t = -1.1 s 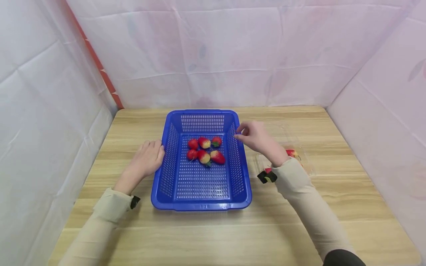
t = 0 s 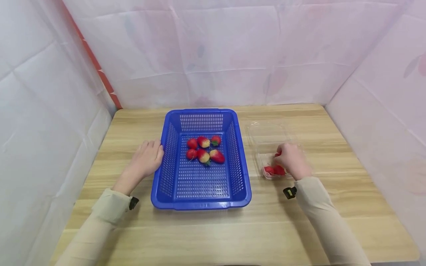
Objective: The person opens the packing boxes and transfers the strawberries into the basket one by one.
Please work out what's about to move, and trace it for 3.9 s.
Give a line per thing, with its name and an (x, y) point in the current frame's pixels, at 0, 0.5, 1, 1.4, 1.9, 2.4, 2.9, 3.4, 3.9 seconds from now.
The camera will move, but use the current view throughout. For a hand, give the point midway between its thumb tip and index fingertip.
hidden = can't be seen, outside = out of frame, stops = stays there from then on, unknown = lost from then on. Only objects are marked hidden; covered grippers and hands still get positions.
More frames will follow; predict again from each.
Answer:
red and yellow strawberry: (278, 157) (274, 156) (271, 157) (271, 157) (272, 155) (271, 152) (266, 148) (255, 138) (233, 136)
right hand: (287, 162) (282, 160) (279, 159) (281, 160) (282, 160) (281, 155) (275, 150) (263, 140) (240, 137)

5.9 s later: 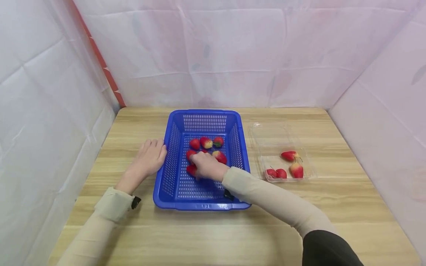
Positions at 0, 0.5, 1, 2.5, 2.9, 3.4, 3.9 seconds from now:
right hand: (200, 174) (198, 175) (203, 169) (285, 149) (295, 167) (292, 170) (292, 172)

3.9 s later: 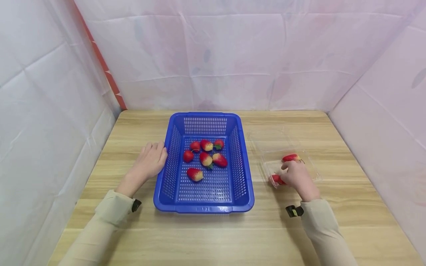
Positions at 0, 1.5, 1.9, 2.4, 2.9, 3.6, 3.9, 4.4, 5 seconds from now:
small round red strawberry: (282, 180) (284, 168) (282, 162) (270, 155) (246, 149) (219, 152) (214, 160) (212, 165) (210, 173)
right hand: (292, 174) (292, 171) (288, 164) (275, 157) (251, 150) (223, 155) (217, 163) (216, 169) (211, 174)

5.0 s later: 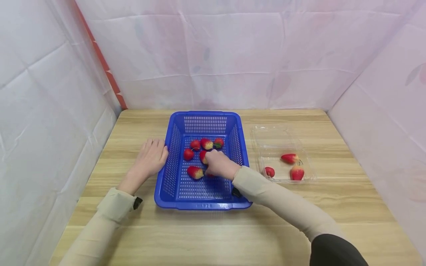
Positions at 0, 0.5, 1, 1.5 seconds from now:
right hand: (211, 172) (208, 171) (213, 169) (217, 160)

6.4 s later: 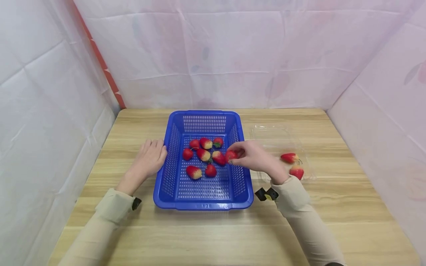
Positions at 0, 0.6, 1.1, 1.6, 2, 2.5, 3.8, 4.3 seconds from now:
small round red strawberry: (231, 157) (224, 165) (223, 169) stops
right hand: (236, 160) (230, 169) (229, 177) (227, 176) (229, 173) (231, 165) (295, 150) (299, 158)

